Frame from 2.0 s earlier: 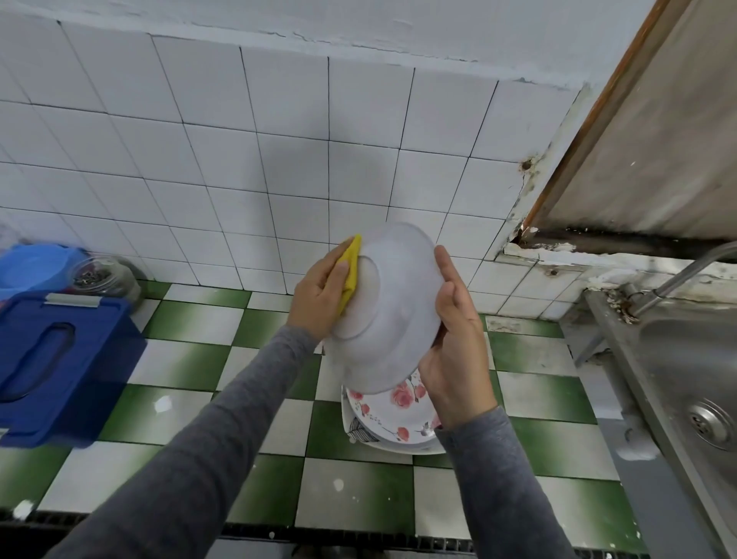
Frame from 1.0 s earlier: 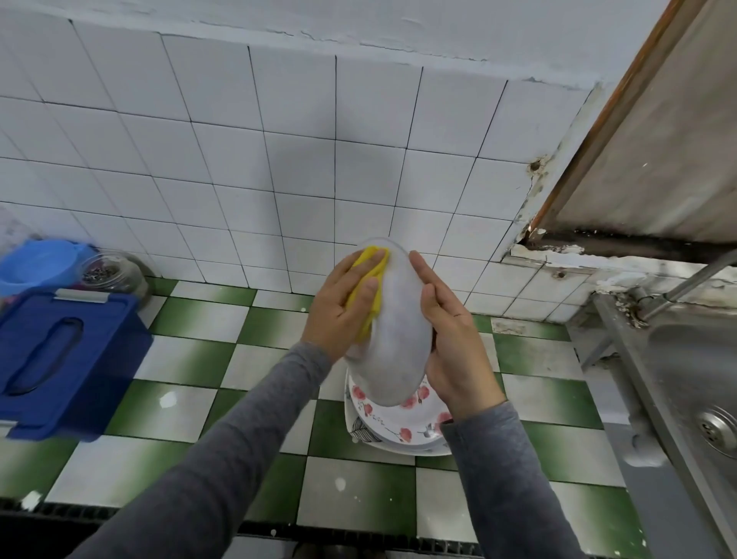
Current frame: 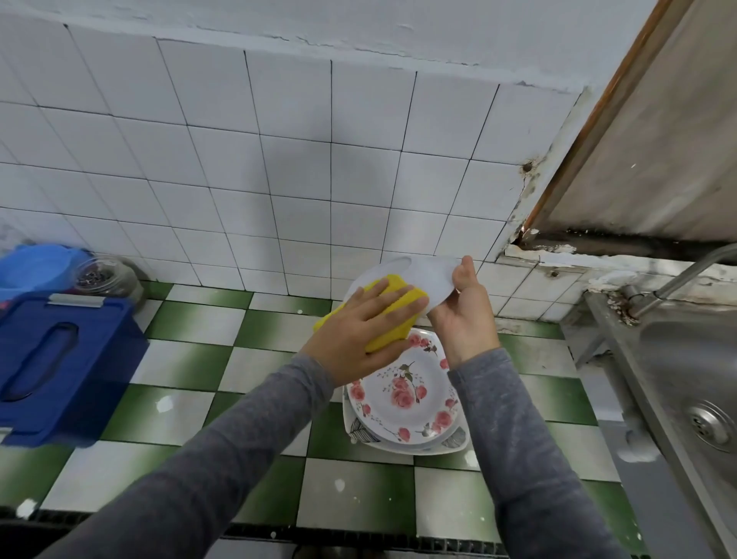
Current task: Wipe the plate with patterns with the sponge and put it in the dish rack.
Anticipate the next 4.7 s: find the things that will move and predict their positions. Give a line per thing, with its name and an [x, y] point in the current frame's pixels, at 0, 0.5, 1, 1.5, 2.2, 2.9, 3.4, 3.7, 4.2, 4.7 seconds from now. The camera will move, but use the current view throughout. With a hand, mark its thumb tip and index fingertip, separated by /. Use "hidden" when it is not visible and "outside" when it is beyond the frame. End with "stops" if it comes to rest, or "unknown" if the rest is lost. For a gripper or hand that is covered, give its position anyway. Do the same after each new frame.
yellow sponge cloth: [380, 313] [350, 287] [310, 317] [328, 334] [667, 471] outside outside outside outside outside
white plate with red roses: [403, 288] [386, 310] [390, 328] [421, 351] outside outside outside outside outside outside
left hand: [409, 337]/[418, 292] [357, 294]/[363, 259] [332, 296]/[322, 270] [334, 306]/[333, 282] [694, 448]/[701, 405] outside outside outside outside outside
right hand: [448, 271]/[458, 258] [430, 274]/[439, 255] [443, 327]/[451, 297] [479, 358]/[493, 329] outside unknown

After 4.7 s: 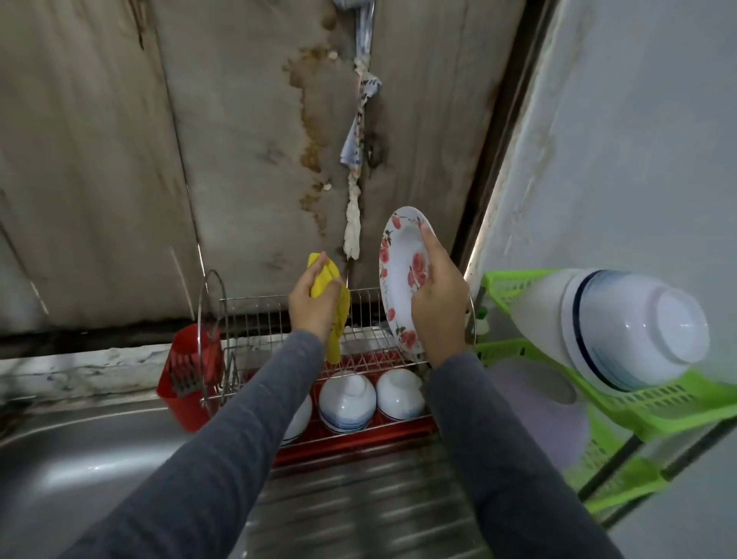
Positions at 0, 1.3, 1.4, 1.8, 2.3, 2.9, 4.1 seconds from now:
yellow sponge cloth: [332, 302] [308, 402] [295, 450] outside outside hidden outside
white plate with red roses: [411, 280] [405, 299] [405, 299] [405, 299] hidden hidden hidden
left hand: [337, 279]/[323, 253] [305, 374]/[283, 344] [291, 421]/[268, 391] outside outside unknown
right hand: [422, 262]/[422, 226] [374, 392]/[369, 360] [356, 431]/[348, 401] outside outside outside outside

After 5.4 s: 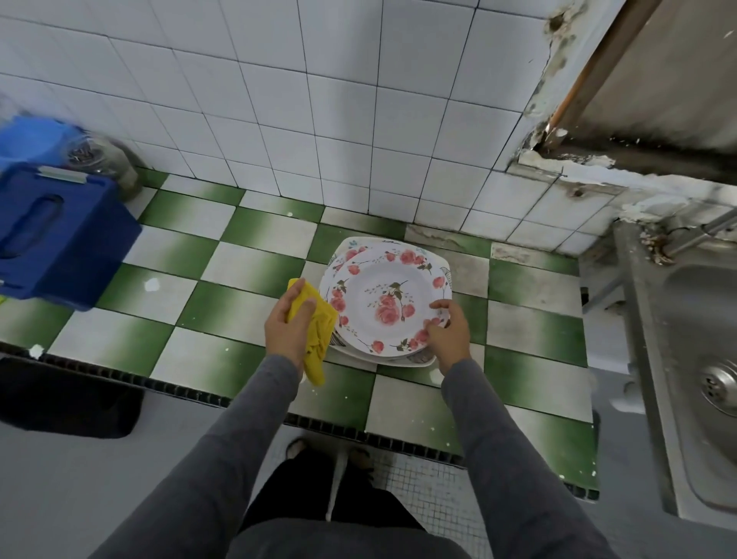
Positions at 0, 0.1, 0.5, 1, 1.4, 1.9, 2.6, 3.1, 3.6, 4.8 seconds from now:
yellow sponge cloth: [316, 326] [316, 324] [315, 322] [311, 317] [310, 315] [312, 318] [319, 305] [323, 298] [392, 250] [388, 218]
white plate with red roses: [389, 302] [390, 304] [392, 311] [397, 314] [397, 314] [417, 313] [434, 281] [432, 279] [401, 275] [371, 261]
left hand: [312, 300]/[304, 281] [310, 298]/[303, 279] [313, 295]/[307, 276] [310, 291]/[303, 271] [306, 287]/[299, 269] [310, 289]/[304, 269] [319, 278]/[311, 256] [324, 269]/[315, 247] [389, 220]/[377, 181] [418, 215]/[408, 164]
right hand: [431, 325]/[430, 309] [431, 329]/[429, 306] [431, 336]/[436, 304] [445, 328]/[449, 308] [426, 333]/[440, 306] [448, 325]/[455, 296] [465, 285]/[466, 251] [467, 282]/[475, 246] [442, 269]/[444, 236] [445, 238]/[439, 200]

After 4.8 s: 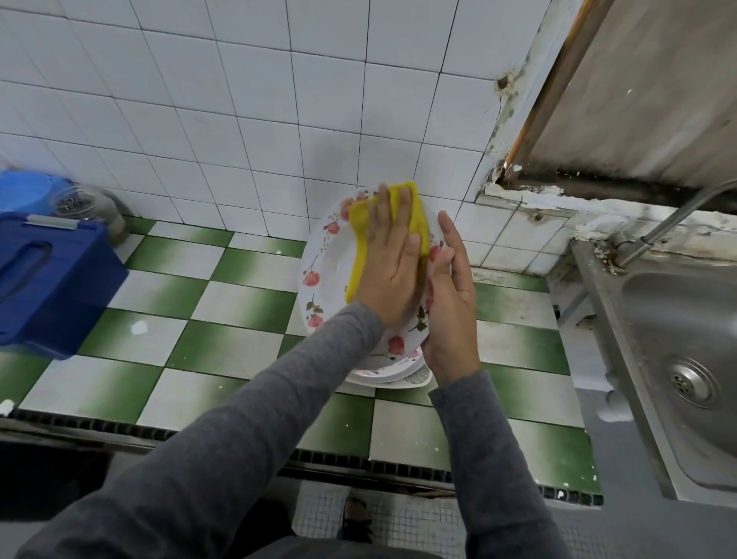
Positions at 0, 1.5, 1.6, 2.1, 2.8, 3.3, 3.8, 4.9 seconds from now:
yellow sponge cloth: [385, 236] [368, 217] [387, 231] [402, 244] [346, 239] [368, 221] [358, 227] [372, 244]
white plate with red roses: [371, 277] [366, 281] [367, 276] [381, 259] [396, 262] [374, 288] [370, 287] [378, 281]
left hand: [412, 230]/[398, 190] [400, 224]/[385, 186] [416, 251]/[412, 208] [427, 264]/[430, 223] [373, 252]/[368, 213] [404, 241]/[388, 199] [392, 236]/[374, 197] [402, 260]/[399, 220]
right hand: [440, 244]/[432, 214] [441, 238]/[430, 214] [444, 237]/[431, 212] [455, 221]/[445, 197] [459, 225]/[452, 201] [439, 246]/[431, 224] [432, 239]/[420, 217] [454, 246]/[443, 227]

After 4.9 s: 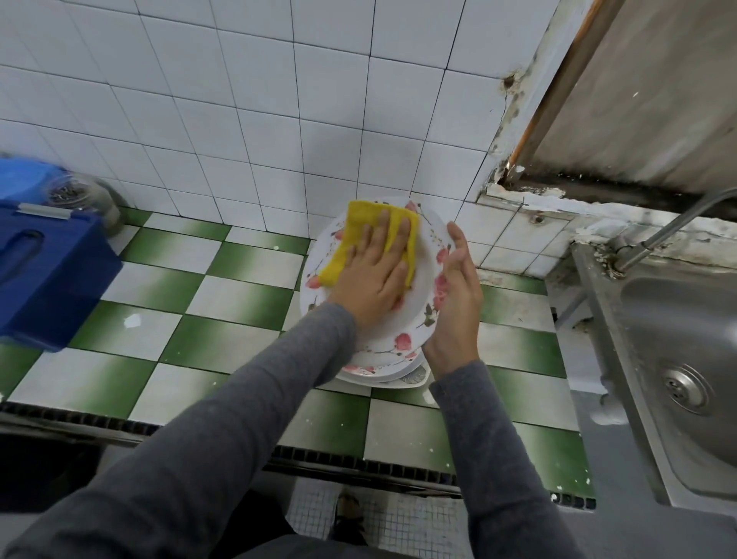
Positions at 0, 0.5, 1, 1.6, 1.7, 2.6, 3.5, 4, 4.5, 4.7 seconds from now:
yellow sponge cloth: [372, 242] [395, 286] [416, 299] [329, 271] [329, 278] [361, 183] [290, 196] [341, 171] [327, 189] [325, 185]
white plate with red roses: [378, 280] [417, 257] [409, 260] [407, 268] [408, 272] [351, 242] [343, 190] [326, 222] [321, 248] [319, 243]
left hand: [402, 260]/[400, 219] [420, 304]/[427, 270] [433, 312]/[459, 272] [348, 248]/[340, 212] [346, 253]/[338, 220] [350, 180]/[355, 161] [279, 204]/[283, 177] [333, 180]/[347, 151] [335, 192]/[349, 165] [316, 182]/[330, 160]
right hand: [456, 247]/[445, 228] [483, 236]/[476, 215] [476, 235]/[478, 219] [477, 264]/[474, 247] [477, 266]/[476, 247] [380, 198]/[375, 172] [405, 174]/[414, 139] [356, 183]/[352, 147] [361, 208]/[349, 173] [361, 201]/[348, 169]

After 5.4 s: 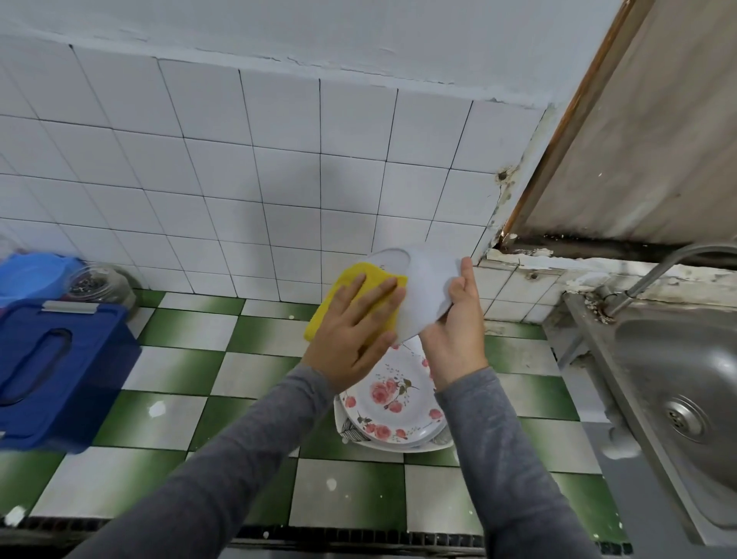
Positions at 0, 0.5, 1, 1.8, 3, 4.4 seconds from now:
yellow sponge cloth: [357, 300] [382, 316] [308, 326] [431, 338] outside outside
white plate with red roses: [408, 290] [408, 302] [375, 310] [550, 361] outside outside
left hand: [392, 325]/[396, 286] [377, 342]/[410, 311] [326, 292]/[319, 266] [443, 323]/[441, 287] outside outside
right hand: [448, 281]/[460, 257] [429, 291]/[429, 277] [432, 323]/[444, 299] [619, 403]/[644, 371] outside outside

